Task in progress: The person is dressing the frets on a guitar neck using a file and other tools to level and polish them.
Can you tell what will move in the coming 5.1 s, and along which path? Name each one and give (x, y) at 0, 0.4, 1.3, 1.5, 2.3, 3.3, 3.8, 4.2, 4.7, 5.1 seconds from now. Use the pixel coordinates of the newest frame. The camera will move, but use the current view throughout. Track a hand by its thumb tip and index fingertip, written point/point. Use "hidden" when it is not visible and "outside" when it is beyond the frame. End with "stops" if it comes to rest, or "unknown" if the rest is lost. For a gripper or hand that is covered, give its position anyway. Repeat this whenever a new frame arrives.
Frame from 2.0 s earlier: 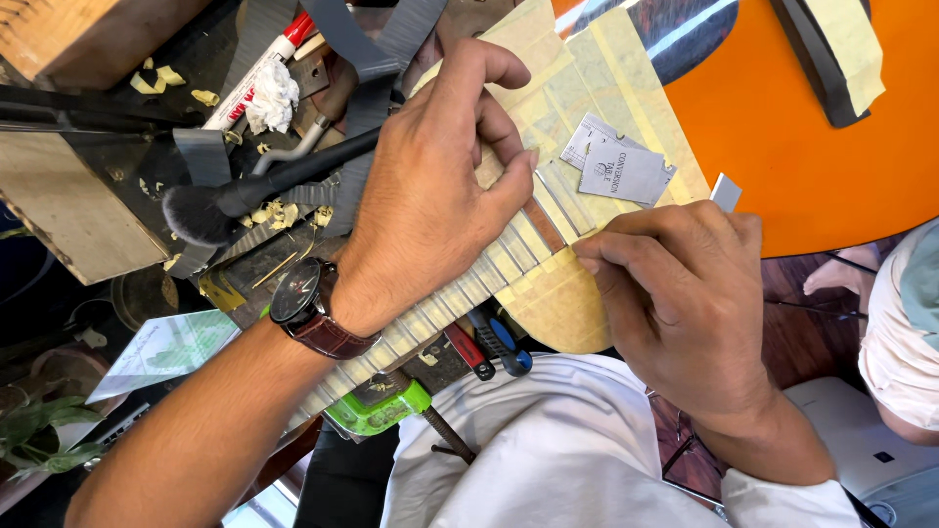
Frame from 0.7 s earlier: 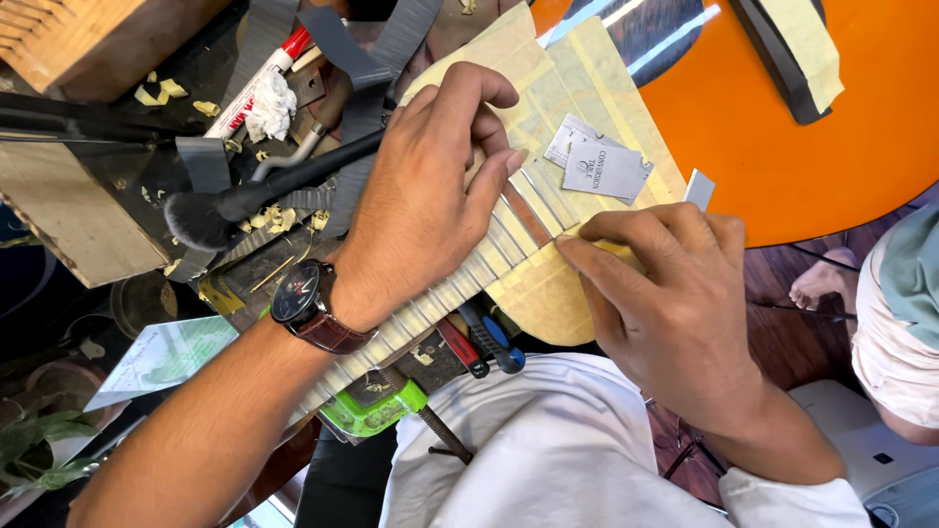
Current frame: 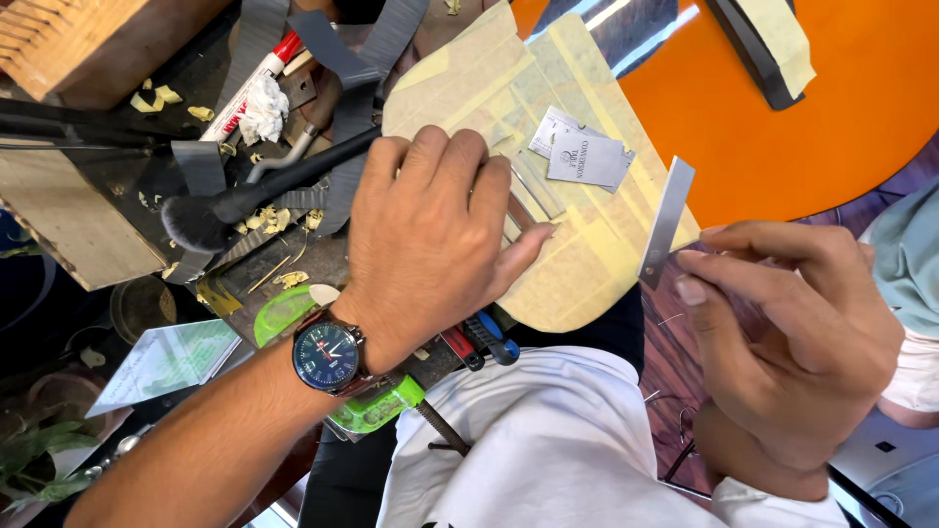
left hand: (551, 230)/(487, 193) (547, 222)/(492, 170) (502, 167)/(456, 133) (501, 158)/(449, 122) (480, 137)/(446, 99) (489, 119)/(464, 119) (486, 127)/(467, 124) (500, 149)/(491, 154) (511, 168)/(506, 166) (522, 177)/(517, 183)
right hand: (690, 262)/(690, 262) (750, 327)/(753, 325) (832, 527)/(841, 523) outside outside outside outside outside outside outside

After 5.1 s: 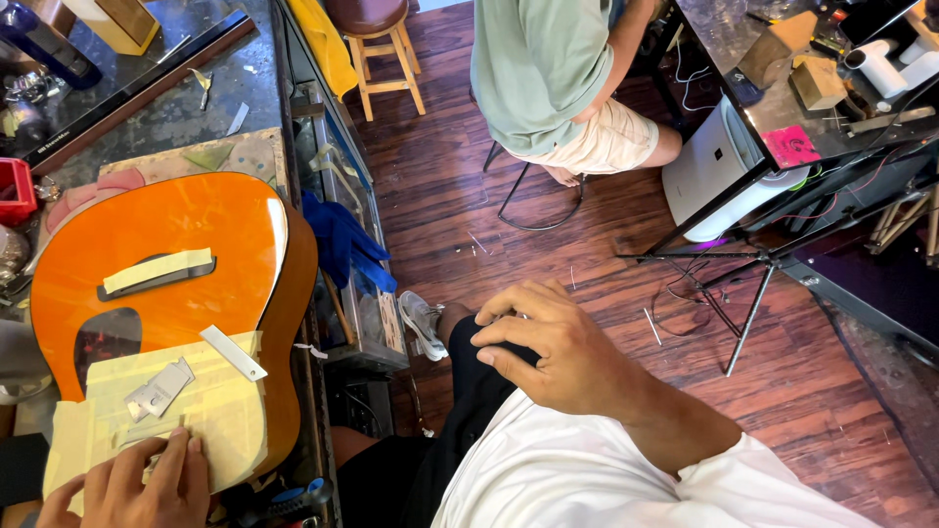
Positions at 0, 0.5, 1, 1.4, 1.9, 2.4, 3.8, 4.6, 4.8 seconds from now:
left hand: (183, 431)/(188, 436) (179, 440)/(175, 442) (171, 446)/(148, 467) (185, 437)/(136, 470) (191, 438)/(123, 444) (191, 436)/(132, 443) (197, 442)/(132, 448) stops
right hand: (481, 351)/(476, 346) (474, 349)/(469, 343) (451, 356)/(444, 356) (394, 349)/(388, 350) (346, 355)/(341, 353) (334, 352)/(328, 352) (344, 350)/(339, 347) stops

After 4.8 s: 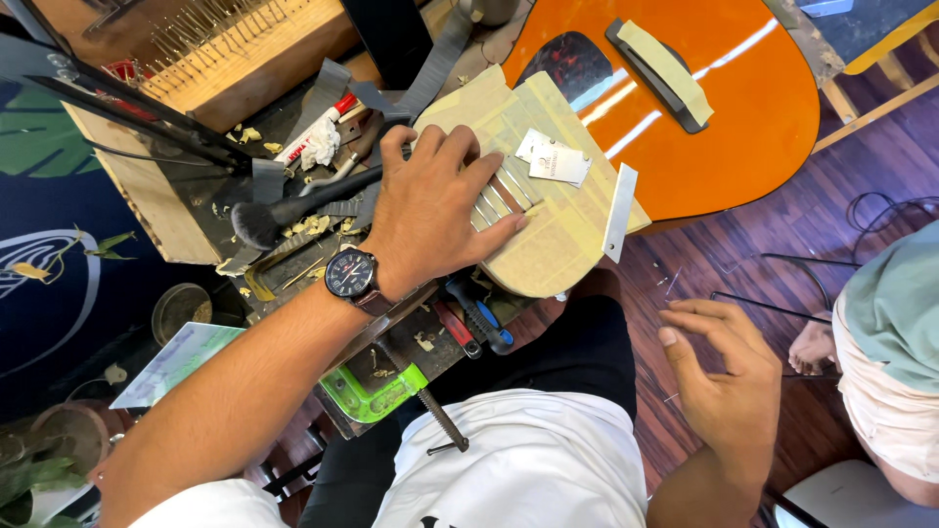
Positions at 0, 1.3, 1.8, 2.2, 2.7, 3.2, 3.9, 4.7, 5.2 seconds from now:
left hand: (524, 221)/(494, 163) (433, 107)/(436, 113) (433, 104)/(423, 128) (398, 109)/(385, 129) (299, 262)/(289, 259) (536, 415)/(536, 402) (627, 466)/(635, 453) outside outside
right hand: (666, 326)/(664, 317) (665, 325)/(663, 315) (660, 323)/(658, 312) (660, 318)/(656, 308) (629, 310)/(627, 303) (674, 360)/(672, 349) (736, 446)/(735, 431) outside outside

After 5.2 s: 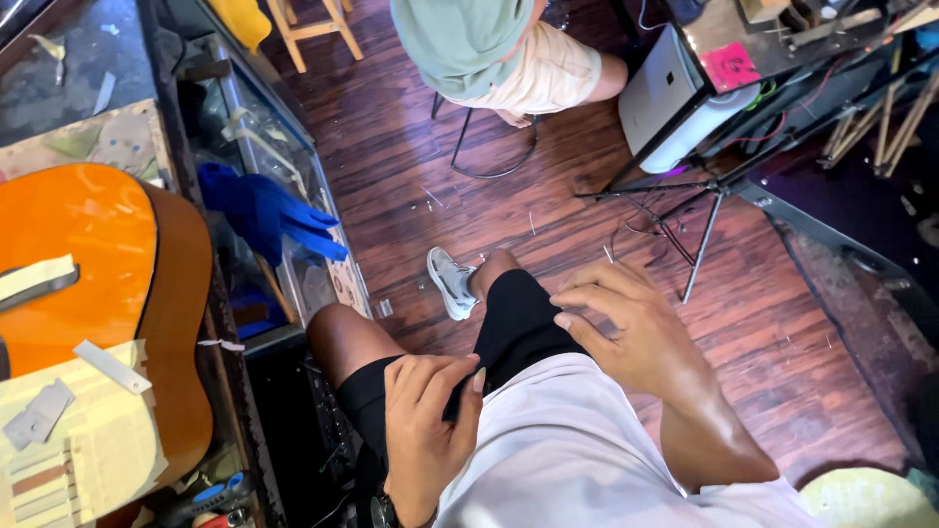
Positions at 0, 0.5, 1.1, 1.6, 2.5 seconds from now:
left hand: (475, 376)/(479, 365) (484, 381)/(487, 368) (491, 394)/(492, 381) (456, 408)/(452, 398) (265, 187)/(261, 158)
right hand: (561, 314)/(553, 301) (566, 324)/(560, 309) (566, 335)/(555, 319) (515, 350)/(504, 336) (212, 129)/(200, 98)

